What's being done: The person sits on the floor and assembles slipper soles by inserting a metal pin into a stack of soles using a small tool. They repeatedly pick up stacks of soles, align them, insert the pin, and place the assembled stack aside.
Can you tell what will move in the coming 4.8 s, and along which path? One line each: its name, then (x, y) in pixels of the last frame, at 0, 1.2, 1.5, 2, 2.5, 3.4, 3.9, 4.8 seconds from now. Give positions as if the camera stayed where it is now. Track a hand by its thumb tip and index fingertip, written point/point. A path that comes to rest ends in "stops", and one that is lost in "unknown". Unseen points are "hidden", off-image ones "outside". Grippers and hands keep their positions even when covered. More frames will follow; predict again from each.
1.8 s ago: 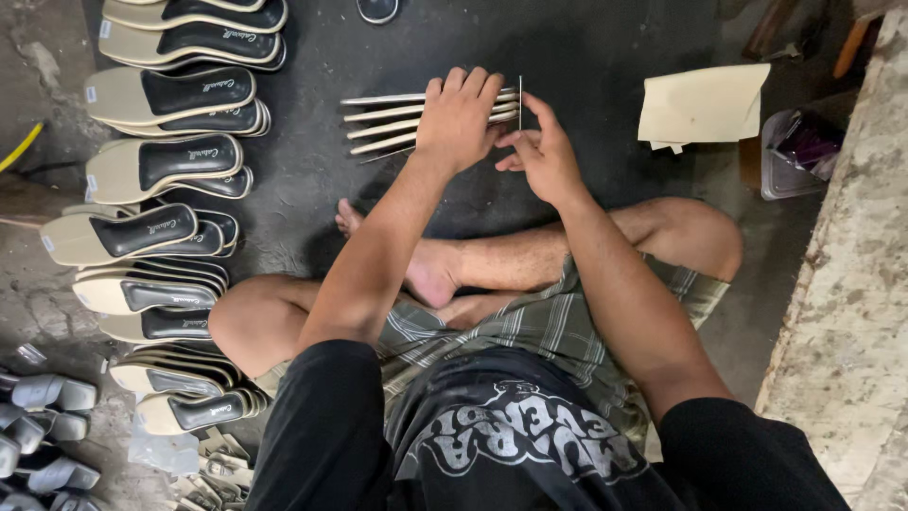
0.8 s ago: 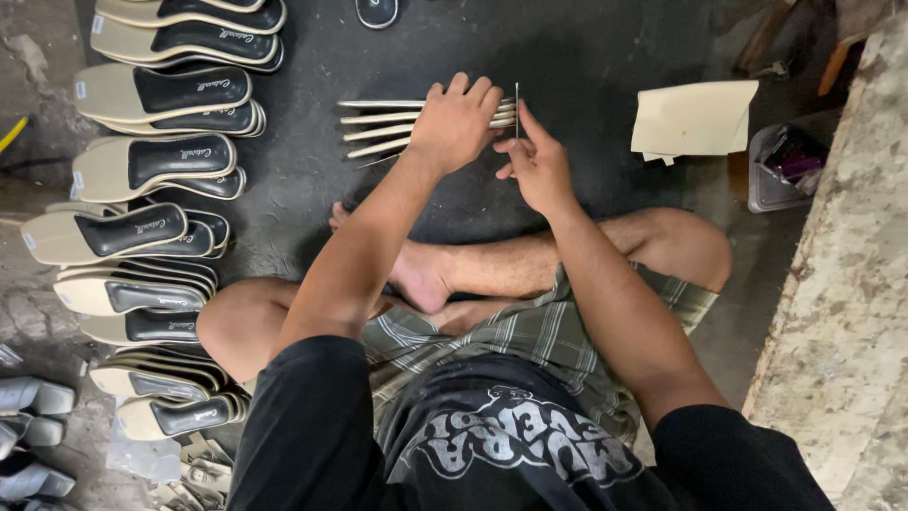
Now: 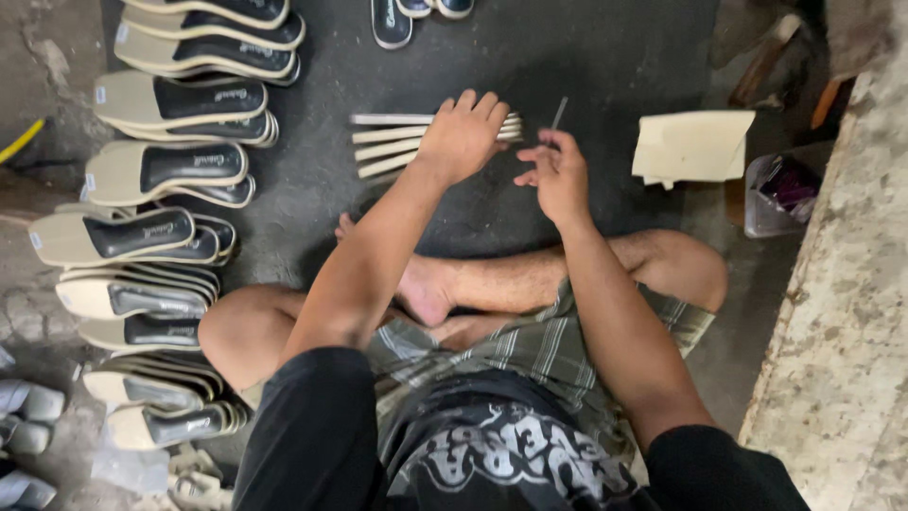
stack of cream and black slipper soles: (430, 141) (438, 428) (435, 426) (445, 414) (449, 414) (447, 168) (456, 184) (489, 235)
brown cardboard sole template: (402, 170) (402, 410) (403, 409) (410, 405) (413, 404) (431, 183) (410, 182) (442, 230)
thin metal pin tool: (555, 125) (539, 404) (545, 413) (564, 409) (572, 407) (554, 262) (520, 322) (539, 386)
left hand: (503, 146)/(501, 110) (434, 332)/(449, 281) (434, 333)/(452, 281) (437, 324)/(459, 269) (441, 328)/(458, 270) (463, 286)/(448, 260) (409, 279)/(409, 250) (430, 337)/(432, 305)
right hand: (538, 145)/(540, 129) (472, 384)/(505, 388) (479, 390)/(511, 400) (493, 384)/(518, 395) (501, 382)/(505, 387) (506, 248)/(512, 221) (488, 301)/(481, 293) (474, 347)/(504, 365)

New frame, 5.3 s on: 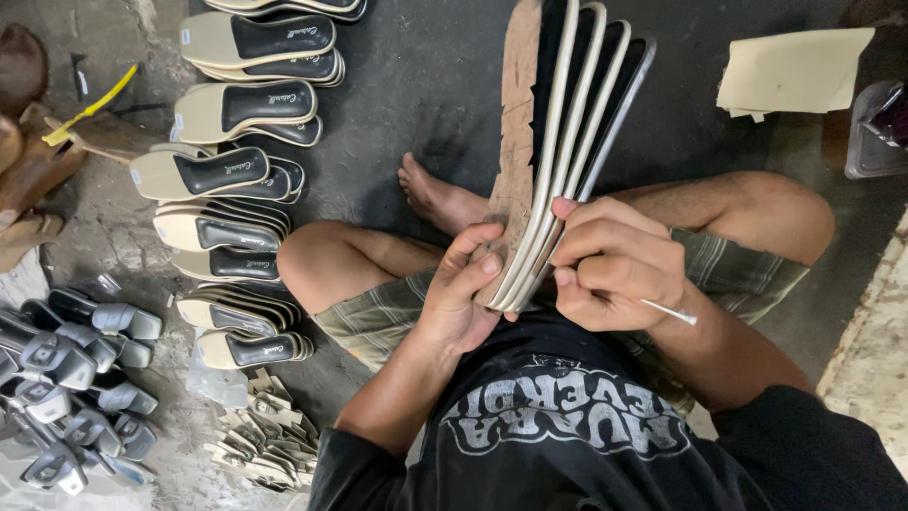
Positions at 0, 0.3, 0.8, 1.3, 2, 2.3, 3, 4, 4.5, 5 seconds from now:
stack of cream and black slipper soles: (565, 163) (518, 131) outside outside stops
stack of cream and black slipper soles: outside outside outside outside outside outside outside (569, 8) (609, 67) (607, 244)
brown cardboard sole template: (516, 153) (519, 131) outside outside (655, 5) outside (563, 50) (519, 62) (564, 106) (536, 249)
thin metal pin tool: (627, 295) (678, 187) (687, 89) (675, 65) (675, 55) (674, 50) (672, 39) (617, 34) (681, 48) (731, 198)
left hand: (490, 261)/(498, 231) (483, 250)/(457, 174) outside outside outside (606, 20)/outside (547, 64)/(552, 3) (582, 71)/(587, 17) (585, 53)/outside (559, 157)/(556, 101)
right hand: (557, 258)/(586, 271) (619, 183)/(638, 190) (652, 99)/(661, 96) (659, 46)/(639, 48) (646, 56)/(657, 43) (636, 43)/(670, 12) (646, 58)/(657, 37) (608, 79)/(626, 19) (648, 47)/(659, 37) (649, 183)/(690, 192)

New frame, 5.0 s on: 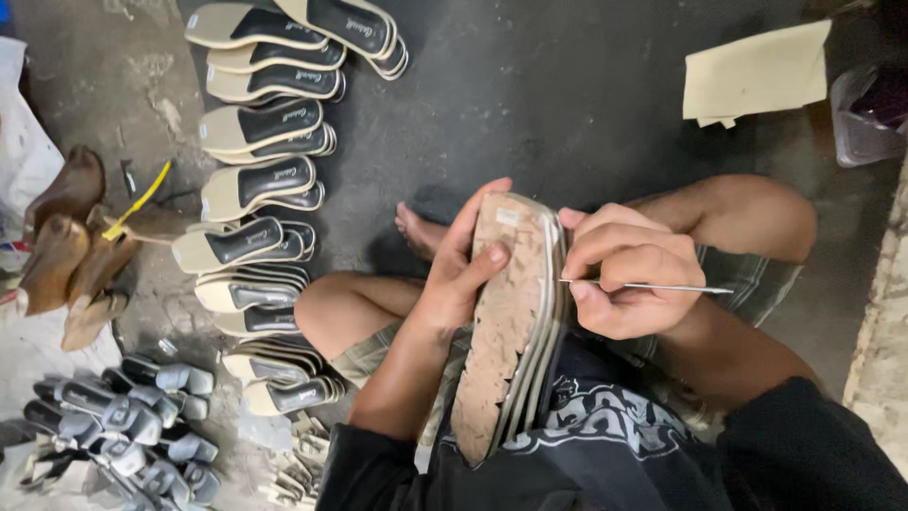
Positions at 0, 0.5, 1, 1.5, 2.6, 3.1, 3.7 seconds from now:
stack of cream and black slipper soles: (536, 338) (526, 356) (529, 360) (448, 262) (483, 186) (499, 180) (523, 179)
brown cardboard sole template: (499, 326) (493, 340) (492, 342) (442, 285) (468, 185) (475, 175) (495, 174)
thin metal pin tool: (645, 285) (627, 313) (653, 321) hidden (551, 271) (550, 301) (567, 307)
left hand: (502, 245)/(504, 182) (496, 265)/(503, 193) (494, 268)/(502, 193) (516, 278)/(514, 173) (477, 248)/(477, 224) (488, 265)/(482, 231) (484, 262)/(490, 233)
right hand: (570, 276)/(607, 282) (555, 305)/(588, 312) (575, 306)/(587, 311) (535, 273)/(530, 229) (512, 258)/(516, 255) (490, 277)/(509, 283) (507, 278)/(525, 290)

